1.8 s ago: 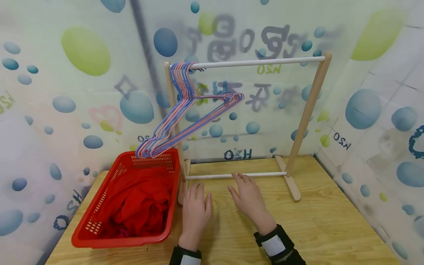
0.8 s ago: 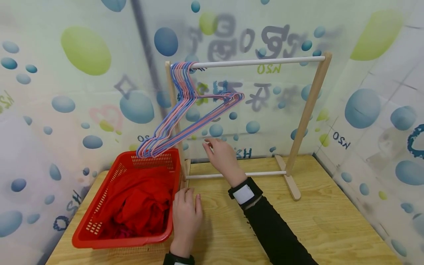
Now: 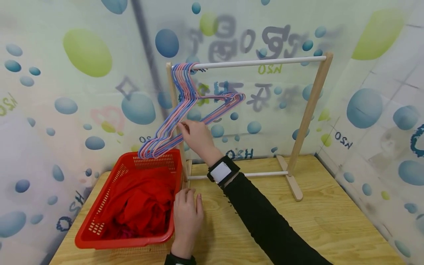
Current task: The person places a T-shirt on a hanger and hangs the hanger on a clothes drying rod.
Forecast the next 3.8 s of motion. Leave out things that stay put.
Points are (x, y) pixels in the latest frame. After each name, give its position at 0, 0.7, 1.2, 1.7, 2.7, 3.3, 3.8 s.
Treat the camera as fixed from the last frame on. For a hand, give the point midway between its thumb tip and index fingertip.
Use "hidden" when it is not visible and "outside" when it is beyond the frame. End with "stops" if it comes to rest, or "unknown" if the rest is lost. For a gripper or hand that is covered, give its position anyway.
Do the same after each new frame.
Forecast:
pink clothes hanger: (198, 113) (200, 113) (207, 115) (217, 118) (236, 112) (258, 127) (272, 146)
right hand: (184, 128) (183, 123) (189, 121) (199, 119) (225, 120) (251, 145) (269, 163)

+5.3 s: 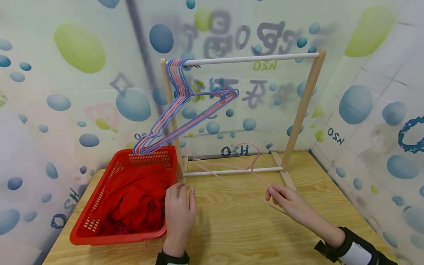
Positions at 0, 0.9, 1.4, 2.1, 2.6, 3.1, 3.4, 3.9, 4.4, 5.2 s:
pink clothes hanger: (250, 179) (248, 183) (253, 182) (256, 182) (257, 182) (259, 181) (262, 180) (273, 176) (287, 171) (290, 168)
red T-shirt: (137, 199) (137, 199) (137, 199) (137, 199) (138, 198) (135, 196) (134, 195) (157, 178) (202, 161) (200, 203)
left hand: (196, 189) (150, 190) (134, 186) (141, 190) (138, 190) (133, 186) (134, 180) (168, 151) (193, 118) (219, 159)
right hand: (273, 193) (271, 191) (276, 189) (280, 190) (281, 190) (283, 190) (286, 188) (295, 185) (306, 182) (312, 182)

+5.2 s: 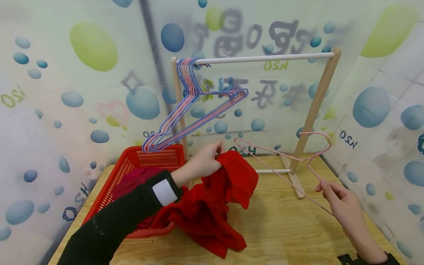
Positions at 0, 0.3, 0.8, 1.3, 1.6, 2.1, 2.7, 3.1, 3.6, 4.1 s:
pink clothes hanger: (300, 171) (301, 171) (301, 173) (299, 175) (298, 177) (301, 178) (311, 181) (310, 183) (306, 186) (299, 188)
left hand: (227, 159) (228, 174) (220, 186) (216, 179) (218, 179) (216, 175) (211, 146) (209, 148) (204, 148) (205, 149)
right hand: (323, 186) (323, 187) (324, 188) (323, 191) (323, 193) (326, 194) (336, 197) (336, 202) (332, 204) (324, 205)

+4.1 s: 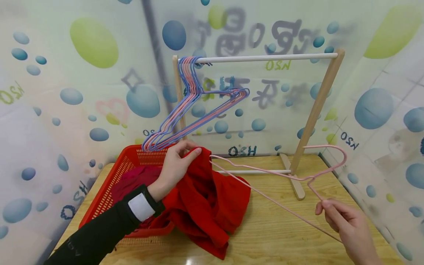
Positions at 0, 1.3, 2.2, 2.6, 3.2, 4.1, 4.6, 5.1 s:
pink clothes hanger: (300, 189) (293, 191) (287, 189) (285, 188) (281, 186) (274, 184) (270, 184) (265, 184)
red T-shirt: (205, 202) (207, 206) (209, 210) stops
left hand: (205, 149) (217, 161) (221, 173) (223, 178) stops
right hand: (326, 207) (319, 209) (313, 205) (310, 202) (307, 198) (299, 194) (295, 195) (290, 193)

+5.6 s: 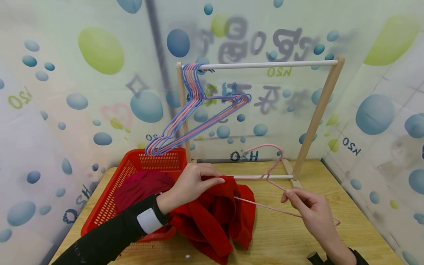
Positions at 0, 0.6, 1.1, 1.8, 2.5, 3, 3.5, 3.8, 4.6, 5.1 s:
pink clothes hanger: (266, 188) (264, 187) (261, 186) (255, 185) (255, 185) (253, 186) (246, 174) (244, 169) (237, 160) (227, 153)
red T-shirt: (214, 213) (215, 213) (216, 212) (216, 212) (217, 212) (217, 212) (216, 207) (214, 204) (212, 201) (212, 199)
left hand: (230, 181) (233, 181) (235, 180) (235, 179) (240, 179) (242, 180) (237, 169) (234, 165) (228, 160) (221, 156)
right hand: (291, 196) (289, 195) (287, 194) (280, 190) (281, 191) (278, 190) (285, 183) (279, 209) (249, 207) (262, 201)

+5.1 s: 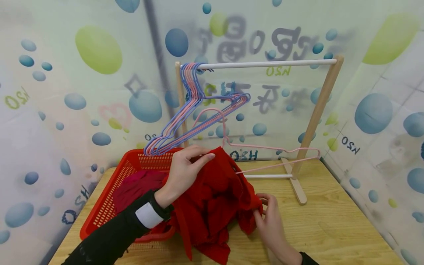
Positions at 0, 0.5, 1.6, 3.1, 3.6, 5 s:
pink clothes hanger: (226, 153) (222, 153) (211, 154) (221, 172) (221, 173) (231, 178)
red T-shirt: (211, 199) (216, 198) (239, 197) (238, 206) (238, 208) (236, 211)
left hand: (220, 155) (215, 155) (208, 161) (214, 174) (214, 175) (224, 178)
right hand: (261, 201) (278, 186) (319, 163) (301, 174) (294, 185) (277, 185)

